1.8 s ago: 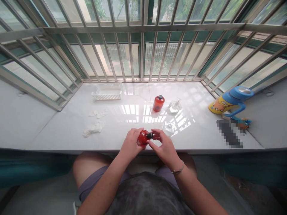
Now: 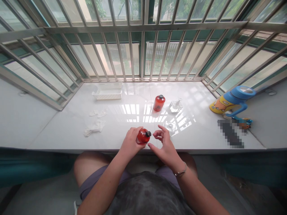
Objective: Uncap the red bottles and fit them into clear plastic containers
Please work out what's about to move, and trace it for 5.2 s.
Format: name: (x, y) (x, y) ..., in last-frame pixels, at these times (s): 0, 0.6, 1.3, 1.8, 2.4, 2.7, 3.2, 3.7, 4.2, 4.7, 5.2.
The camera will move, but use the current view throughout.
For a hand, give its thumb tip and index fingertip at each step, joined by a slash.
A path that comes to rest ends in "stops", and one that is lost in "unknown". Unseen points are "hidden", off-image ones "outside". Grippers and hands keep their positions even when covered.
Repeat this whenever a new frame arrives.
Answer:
red bottle with white label: (143, 136) (144, 138) (145, 140) (145, 141) (144, 140) (144, 139) (142, 139) (142, 138) (146, 128) (157, 112) (158, 112)
black bottle cap: (148, 134) (150, 136) (151, 138) (151, 140) (151, 138) (150, 137) (147, 135) (145, 134) (147, 123) (159, 106) (159, 106)
left hand: (144, 143)/(144, 128) (145, 144)/(145, 130) (146, 145)/(146, 131) (145, 146)/(146, 132) (145, 146)/(146, 131) (144, 144)/(144, 130) (143, 143)/(141, 129) (146, 143)/(139, 130) (122, 137)/(121, 130) (96, 132)/(96, 127) (98, 127)/(97, 124)
right hand: (150, 143)/(158, 126) (151, 140)/(155, 125) (151, 144)/(157, 126) (151, 144)/(156, 125) (152, 142)/(155, 129) (150, 139)/(156, 131) (148, 139)/(152, 129) (141, 145)/(151, 126) (145, 132)/(153, 115) (157, 114)/(166, 99) (165, 130)/(176, 118)

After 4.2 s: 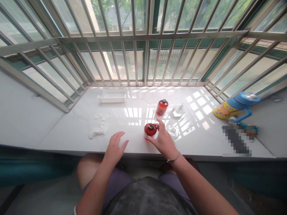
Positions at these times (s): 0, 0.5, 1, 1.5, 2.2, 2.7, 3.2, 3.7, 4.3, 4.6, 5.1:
red bottle with white label: (150, 131) (161, 116) stops
clear square plastic bottle: (174, 133) (174, 133) (174, 133) (159, 140) (157, 142) (156, 142) (154, 142) (154, 143) (153, 143) (153, 144) (157, 143)
black bottle cap: (151, 127) (162, 110) stops
white pump dispenser top: (102, 130) (102, 130) (103, 128) (147, 132) (155, 138) (154, 141) (154, 141) (155, 141) (156, 142) (157, 142) (161, 140)
left hand: (126, 140)/(125, 133) (100, 134)/(101, 129) (103, 129)/(102, 126) (147, 135)/(142, 130) (153, 140)/(152, 136) (154, 150)/(152, 133) (155, 150)/(152, 135) (155, 150)/(152, 135) (155, 149)/(152, 136) (154, 148)/(152, 136) (159, 149)/(154, 132)
right hand: (149, 136)/(157, 119) (161, 118)/(170, 103) (169, 134)/(180, 122) (153, 145)/(159, 130) (151, 146)/(156, 132) (158, 152)/(157, 132) (163, 149)/(165, 134) (162, 150)/(164, 134) (160, 150)/(162, 138) (157, 145)/(160, 135) (160, 140)/(164, 141)

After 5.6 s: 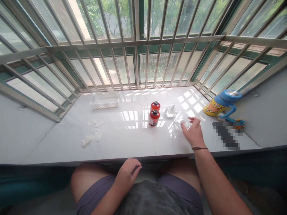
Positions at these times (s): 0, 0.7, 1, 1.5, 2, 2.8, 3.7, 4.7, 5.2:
red bottle with white label: (154, 119) (154, 119) (154, 119) (154, 119) (154, 119) (154, 119) (155, 111) (158, 109) (158, 109)
red bottle with white label: (155, 107) (152, 107) (136, 113) (125, 126) stops
clear square plastic bottle: (180, 128) hidden hidden hidden (179, 126) (179, 126) hidden (176, 117) (173, 114)
clear square plastic bottle: (171, 112) (171, 112) (171, 112) (171, 112) (161, 121) (144, 137) (142, 134) (142, 134) (140, 137)
black bottle cap: (156, 103) (142, 105) (135, 106) (123, 120) stops
white pump dispenser top: (183, 124) hidden hidden hidden (182, 122) (182, 122) hidden (178, 112) (176, 109)
white pump dispenser top: (174, 107) (174, 107) (174, 107) (174, 107) (163, 115) (144, 129) (142, 128) stops
left hand: (139, 167)/(141, 168) (116, 180)/(117, 179) (116, 178)/(117, 177) (116, 178)/(117, 176) (117, 176)/(118, 176) (117, 176)/(118, 178) (117, 176)/(118, 179) (131, 165)/(133, 165) (144, 144)/(135, 129)
right hand: (182, 124)/(190, 119) (148, 107)/(154, 103) (134, 115)/(135, 107) (126, 117)/(126, 109) unknown

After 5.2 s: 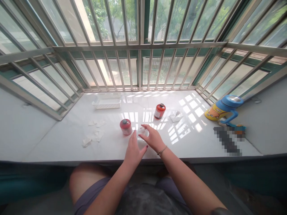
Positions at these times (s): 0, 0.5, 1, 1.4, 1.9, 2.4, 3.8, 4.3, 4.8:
clear square plastic bottle: (142, 139) (145, 146) (145, 147) (145, 147) (145, 147) (145, 146) (144, 147) stops
white pump dispenser top: (143, 131) (146, 143) (146, 143) (146, 145) (145, 145) (146, 144) (148, 144) (152, 143) (157, 146)
left hand: (145, 146)/(137, 131) (145, 151)/(145, 138) (148, 151)/(145, 139) (150, 154)/(146, 140) (151, 154)/(146, 140) (150, 153)/(144, 142) (150, 153)/(143, 138) (151, 154)/(143, 139) (150, 157)/(139, 138)
right hand: (141, 135)/(142, 126) (144, 147)/(145, 137) (144, 147)/(147, 136) (151, 143)/(155, 135) (158, 145)/(158, 138) (155, 149)/(153, 140) (147, 148)/(151, 137) (149, 146)/(156, 135) (153, 147)/(162, 138)

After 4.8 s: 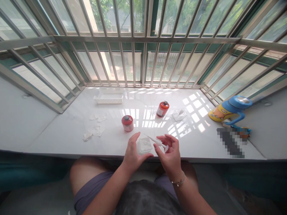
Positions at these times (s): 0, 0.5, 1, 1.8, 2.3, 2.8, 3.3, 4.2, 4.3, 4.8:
red bottle with white label: (128, 124) (128, 124) (128, 124) (128, 124) (129, 123) (123, 148) (134, 161) (140, 167) (140, 168) (138, 165)
clear square plastic bottle: (145, 145) (145, 145) (145, 145) (145, 145) (145, 145) (145, 145) (143, 136) stops
black bottle cap: (127, 118) (127, 118) (127, 118) (127, 118) (128, 119) (122, 143) (135, 155) (144, 160) stops
white pump dispenser top: (159, 144) (145, 151) (117, 140) (102, 133) (95, 130) stops
left hand: (151, 154)/(140, 135) (144, 155)/(147, 154) (122, 141)/(120, 142) (108, 128)/(105, 123) (134, 126)/(128, 116) (128, 151)/(125, 139) (139, 166)/(138, 152) (138, 169)/(142, 151) stops
right hand: (156, 145)/(165, 136) (145, 156)/(151, 147) (140, 165)/(147, 152) (147, 163)/(147, 155) (149, 166)/(147, 162) (145, 153)/(147, 140) (141, 140)/(144, 127) (141, 162)/(143, 164) (141, 162)/(142, 163) (144, 169)/(140, 159)

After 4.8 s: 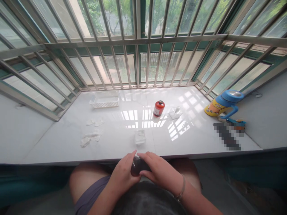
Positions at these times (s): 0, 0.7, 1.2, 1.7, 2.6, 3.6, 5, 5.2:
red bottle with white label: (137, 167) (141, 169) (142, 171) (130, 167) (120, 155) (131, 153) (135, 155) (135, 155)
clear square plastic bottle: (140, 137) (140, 137) (140, 137) (140, 137) (140, 137) (146, 150) (149, 149) (149, 149)
black bottle cap: (140, 164) (144, 164) (144, 165) (158, 143) (166, 135) stops
left hand: (137, 172)/(139, 152) (139, 173)/(143, 155) (143, 180)/(146, 158) (136, 176)/(134, 157) (128, 158)/(120, 144) (138, 163)/(132, 144) (142, 163)/(135, 146) (142, 163)/(135, 146)
right hand: (142, 171)/(138, 160) (145, 169)/(143, 165) (145, 170)/(142, 166) (159, 146)/(158, 144) (139, 144)/(142, 130) (147, 158)/(144, 141) (154, 155)/(141, 139) (154, 155)/(141, 139)

